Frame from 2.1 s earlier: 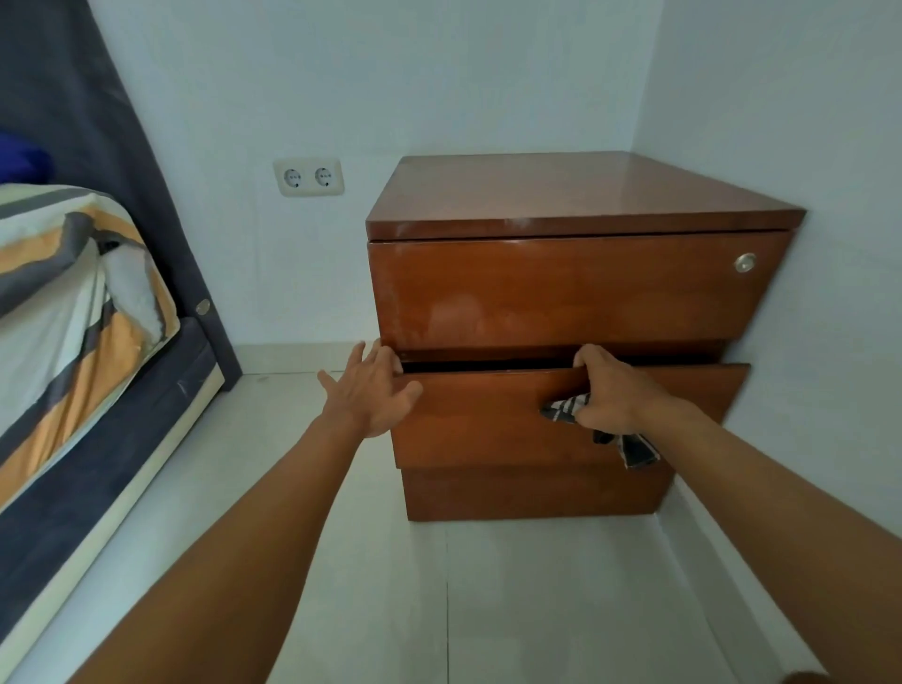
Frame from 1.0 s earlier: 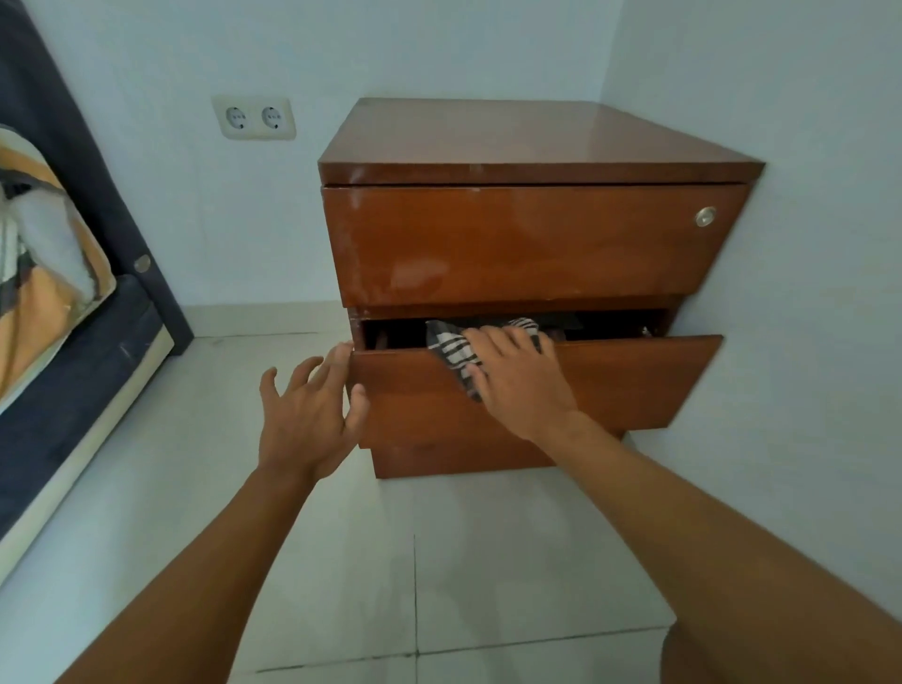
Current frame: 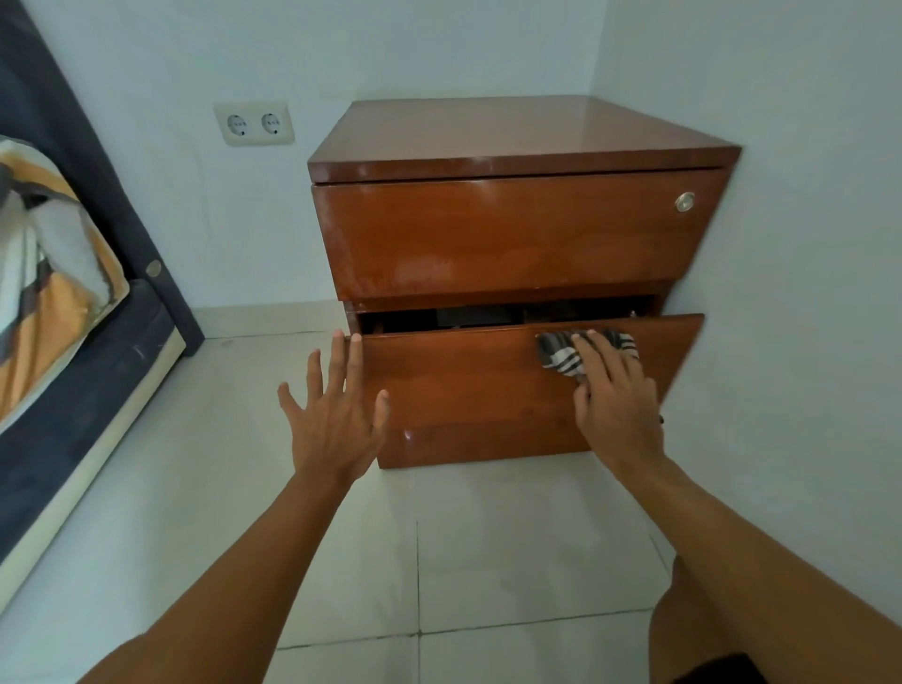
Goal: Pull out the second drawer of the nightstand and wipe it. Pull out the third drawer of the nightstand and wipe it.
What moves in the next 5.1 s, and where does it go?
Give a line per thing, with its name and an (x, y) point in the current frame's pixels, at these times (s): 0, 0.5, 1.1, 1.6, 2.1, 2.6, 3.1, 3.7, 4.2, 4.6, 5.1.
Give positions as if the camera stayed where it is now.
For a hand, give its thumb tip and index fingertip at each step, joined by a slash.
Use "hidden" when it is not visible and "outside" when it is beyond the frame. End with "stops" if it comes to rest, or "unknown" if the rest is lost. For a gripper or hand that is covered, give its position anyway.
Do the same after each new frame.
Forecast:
black and white plaid rag: (582, 353) (565, 332) (401, 345) (542, 342) (623, 338) (413, 371) (605, 345) (559, 439) (537, 436) stops
brown wooden drawer: (523, 374) (505, 348) stops
left hand: (389, 389)/(356, 342) (387, 356)/(359, 312) (369, 356)/(355, 315) (380, 356)/(351, 310) (380, 354)/(351, 312) (376, 352)/(349, 310) (380, 351)/(350, 311) (382, 438)/(362, 407) (406, 423)/(382, 398) (408, 428)/(386, 411) (393, 441)/(381, 425)
right hand: (589, 385)/(586, 340) (562, 357)/(568, 314) (383, 377)/(385, 338) (519, 365)/(534, 328) (614, 359)/(632, 327) (403, 405)/(394, 366) (575, 368)/(599, 338) (554, 448)/(559, 394) (530, 446)/(541, 391) (540, 443)/(542, 406) (535, 436)/(544, 415)

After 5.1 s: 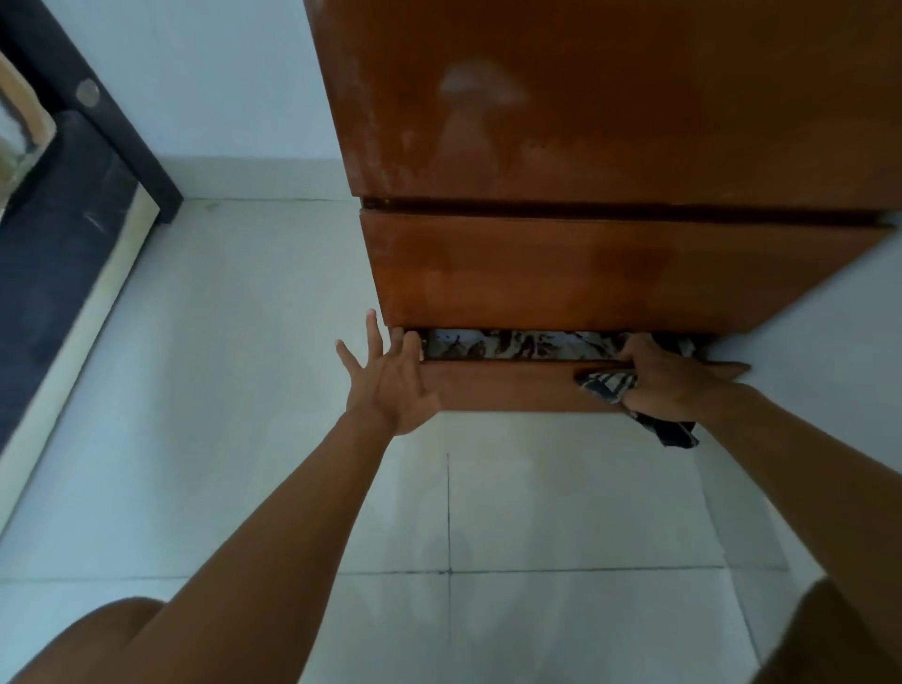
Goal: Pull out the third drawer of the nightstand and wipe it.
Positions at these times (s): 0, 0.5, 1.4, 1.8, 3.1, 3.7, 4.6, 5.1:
black and white plaid rag: (623, 394) (491, 331) (589, 373) (707, 370) (711, 365) (592, 425) (585, 417) (574, 389)
brown wooden drawer: (561, 386) (557, 395) (568, 402) (568, 402) (568, 402) (568, 402) (561, 387) (558, 366)
left hand: (431, 388)/(415, 362) (415, 383)/(413, 359) (433, 405)/(417, 357) (436, 405)/(417, 356) (424, 401)/(412, 350) (426, 405)/(410, 350) (428, 404)/(407, 350) (430, 379)/(410, 328)
right hand: (614, 398)/(628, 371) (499, 348)/(476, 312) (594, 389)/(587, 359) (718, 396)/(713, 363) (726, 395)/(723, 356) (601, 439)/(608, 429) (592, 443)/(620, 363) (572, 413)/(607, 346)

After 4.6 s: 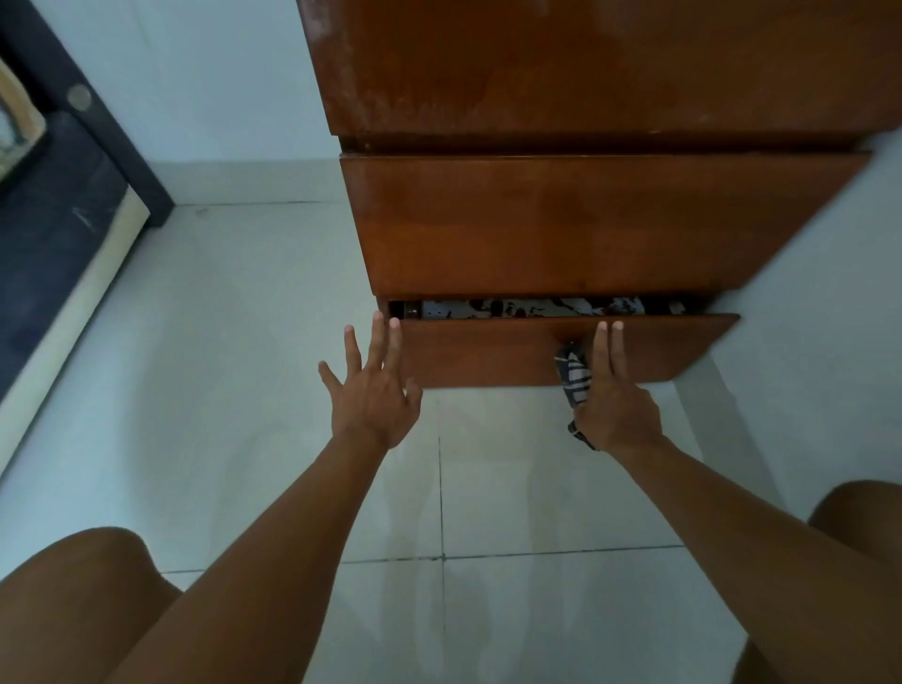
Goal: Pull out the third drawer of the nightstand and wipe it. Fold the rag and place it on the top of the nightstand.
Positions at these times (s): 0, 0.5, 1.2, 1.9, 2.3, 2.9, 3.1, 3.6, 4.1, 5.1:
black and white plaid rag: (576, 385) (565, 358) (453, 321) (678, 323) (557, 342) (542, 349) (626, 349) (637, 339) (608, 337) hidden
brown wooden drawer: (550, 353) (546, 334) (536, 337) stops
left hand: (414, 375)/(391, 320) (416, 350)/(395, 299) (390, 351)/(387, 304) (416, 350)/(392, 304) (413, 351)/(394, 305) (418, 351)/(394, 304) (422, 351)/(393, 304) (426, 355)/(394, 303) (429, 353)/(394, 303) unknown
right hand: (586, 412)/(609, 326) (564, 384)/(594, 311) (421, 348)/(430, 313) (643, 339)/(678, 312) (553, 379)/(559, 346) (541, 377)/(548, 350) (610, 376)/(631, 352) (635, 366)/(663, 316) (606, 363)/(645, 297) unknown

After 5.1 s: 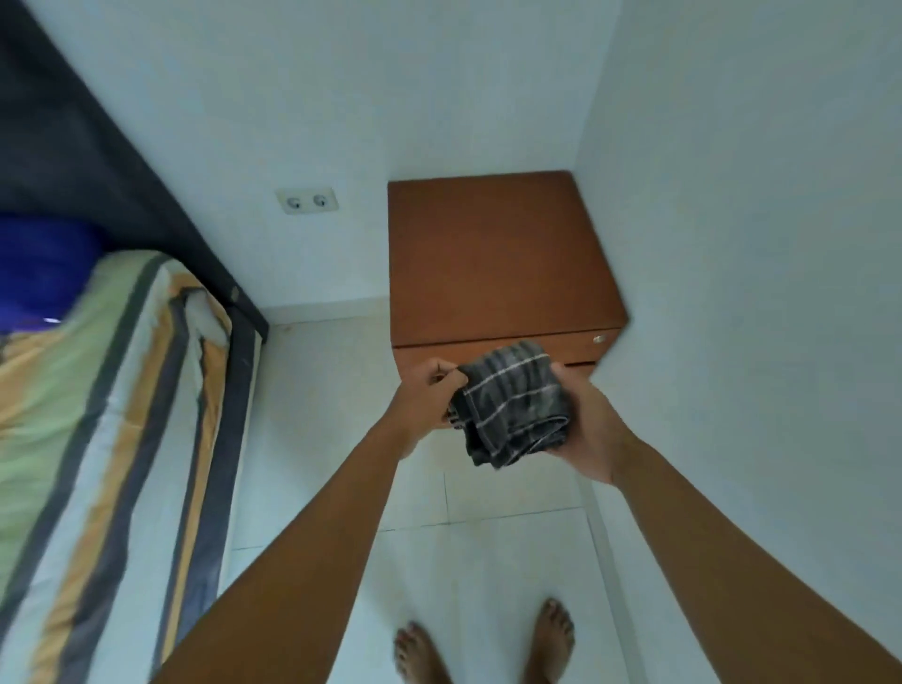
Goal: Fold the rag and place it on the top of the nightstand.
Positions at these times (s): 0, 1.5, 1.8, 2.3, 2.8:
black and white plaid rag: (512, 405) (539, 286) (561, 300) (577, 289) (577, 276)
left hand: (463, 379)/(463, 383) (517, 262)/(527, 274) (536, 276)/(538, 292) (552, 285)/(547, 284) (533, 271)/(540, 278)
right hand: (551, 369)/(513, 385) (570, 275)/(561, 275) (585, 292)/(574, 299) (593, 281)/(593, 286) (592, 275)/(598, 273)

